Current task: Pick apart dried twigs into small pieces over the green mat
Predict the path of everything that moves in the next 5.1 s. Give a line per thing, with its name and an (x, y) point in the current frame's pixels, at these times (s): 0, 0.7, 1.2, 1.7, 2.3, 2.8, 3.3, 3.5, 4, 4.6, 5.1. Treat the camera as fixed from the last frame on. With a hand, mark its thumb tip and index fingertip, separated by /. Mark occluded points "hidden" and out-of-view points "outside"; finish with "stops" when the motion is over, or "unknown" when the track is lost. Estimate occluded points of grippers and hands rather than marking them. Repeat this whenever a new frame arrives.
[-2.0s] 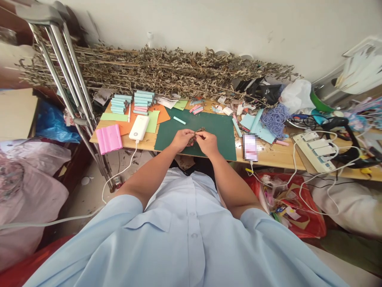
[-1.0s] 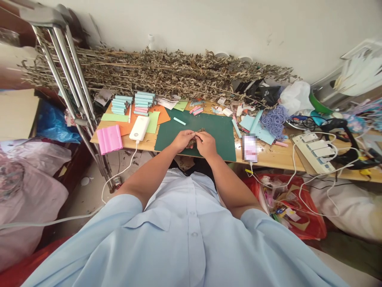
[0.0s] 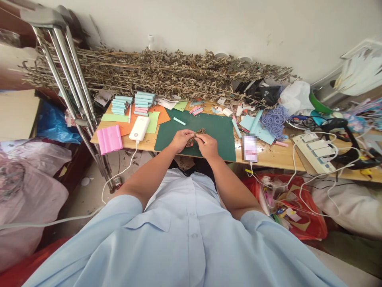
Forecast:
right hand: (196, 138)/(194, 136) (200, 132)/(196, 134) (196, 136)/(192, 134) (195, 136)/(192, 133) (196, 136)/(193, 134) (196, 137)/(193, 138) (199, 132)/(197, 131) (197, 134)/(195, 133) (199, 135)/(196, 135) (203, 133)/(199, 132) (193, 141)/(190, 139)

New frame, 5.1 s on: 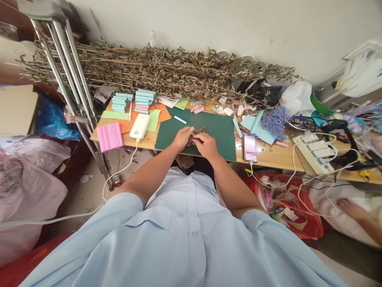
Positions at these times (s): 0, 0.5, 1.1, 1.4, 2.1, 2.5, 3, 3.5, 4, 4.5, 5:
right hand: (194, 140)/(191, 138) (195, 140)/(191, 140) (198, 132)/(198, 132) (198, 134)/(195, 134) (197, 134)/(195, 135) (199, 132)/(201, 133) (198, 134)/(197, 133) (198, 136)/(195, 135) (198, 131)/(198, 131) (195, 135)/(193, 134) (198, 136)/(195, 134)

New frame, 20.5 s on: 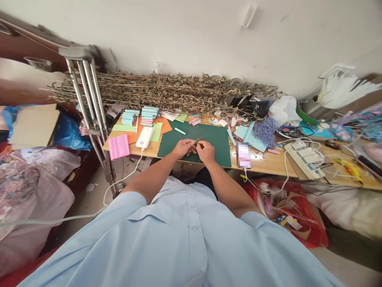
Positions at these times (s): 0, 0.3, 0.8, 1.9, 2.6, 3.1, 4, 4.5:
left hand: (197, 142)/(196, 145) (193, 137)/(194, 140) (192, 135)/(193, 141) (197, 145)/(195, 145) stops
right hand: (199, 144)/(197, 143) (203, 141)/(202, 137) (191, 150)/(189, 145) (196, 147)/(194, 147) (197, 144)/(195, 144) (196, 147)/(194, 148) (196, 147)/(193, 146) (196, 146)/(196, 145)

